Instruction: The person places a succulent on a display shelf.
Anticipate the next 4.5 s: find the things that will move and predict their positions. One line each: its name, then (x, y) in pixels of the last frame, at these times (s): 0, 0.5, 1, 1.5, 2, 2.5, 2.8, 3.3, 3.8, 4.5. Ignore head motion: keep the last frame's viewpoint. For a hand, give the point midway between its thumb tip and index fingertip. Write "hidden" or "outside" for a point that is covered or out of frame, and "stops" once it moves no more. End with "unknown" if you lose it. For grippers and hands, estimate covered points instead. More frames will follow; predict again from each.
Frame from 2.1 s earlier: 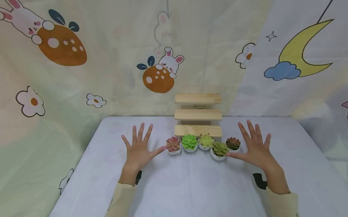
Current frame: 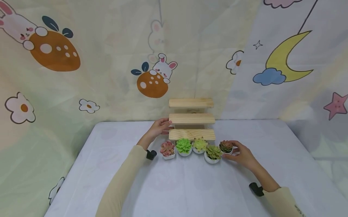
red-green succulent in round white pot: (226, 148) (226, 148) (229, 139) (223, 126) (212, 114) (200, 106) (194, 103) (183, 98) (179, 98) (179, 97)
right hand: (227, 150) (229, 149) (232, 140) (226, 127) (215, 115) (202, 106) (196, 102) (184, 97) (180, 96) (180, 97)

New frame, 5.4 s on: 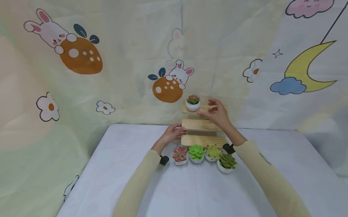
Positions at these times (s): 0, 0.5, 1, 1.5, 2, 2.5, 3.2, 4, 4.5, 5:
olive green succulent in round white pot: (227, 163) (227, 163) (227, 163) (227, 163) (227, 163) (227, 162) (228, 162) (235, 157) (237, 144) (236, 130)
right hand: (205, 106) (215, 110) (222, 120) (232, 139) (231, 154) (227, 161) (227, 163) (235, 157) (236, 144) (236, 130)

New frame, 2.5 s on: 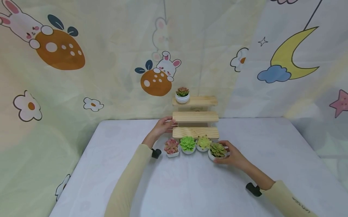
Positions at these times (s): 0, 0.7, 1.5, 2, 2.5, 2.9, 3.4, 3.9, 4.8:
olive green succulent in round white pot: (217, 152) (218, 152) (225, 147) (226, 135) (225, 121) (223, 109) (213, 99) (206, 96) (202, 94)
right hand: (217, 152) (217, 153) (224, 147) (225, 134) (225, 121) (222, 110) (212, 100) (206, 96) (203, 95)

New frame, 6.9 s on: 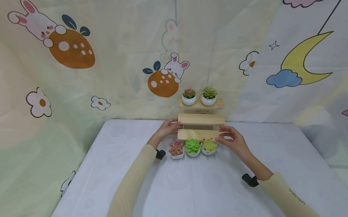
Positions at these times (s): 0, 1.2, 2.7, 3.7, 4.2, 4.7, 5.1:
yellow-green succulent in round white pot: (209, 147) (209, 147) (208, 150) (214, 148) (213, 137) (211, 125) (205, 120)
right hand: (220, 133) (211, 151) (212, 153) (219, 150) (217, 138) (215, 126) (209, 121)

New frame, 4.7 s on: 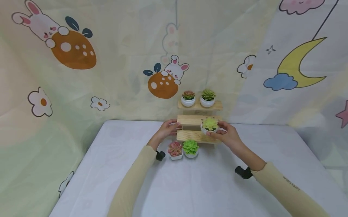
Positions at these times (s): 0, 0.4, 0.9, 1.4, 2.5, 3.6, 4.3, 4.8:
yellow-green succulent in round white pot: (209, 126) (204, 121) (197, 118) (191, 115) stops
right hand: (214, 127) (208, 122) (201, 119) (195, 116) (193, 115) (199, 121) (203, 138) (203, 146)

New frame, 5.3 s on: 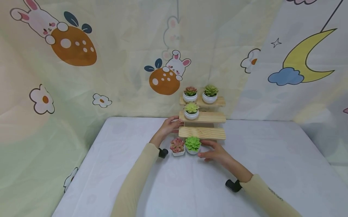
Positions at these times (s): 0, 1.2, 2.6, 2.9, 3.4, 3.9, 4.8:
bright green succulent in round white pot: (193, 145) (194, 146) (209, 133) (212, 129) (215, 121) (213, 115) (211, 112)
right hand: (201, 148) (196, 148) (213, 135) (216, 130) (218, 122) (216, 117) (213, 114)

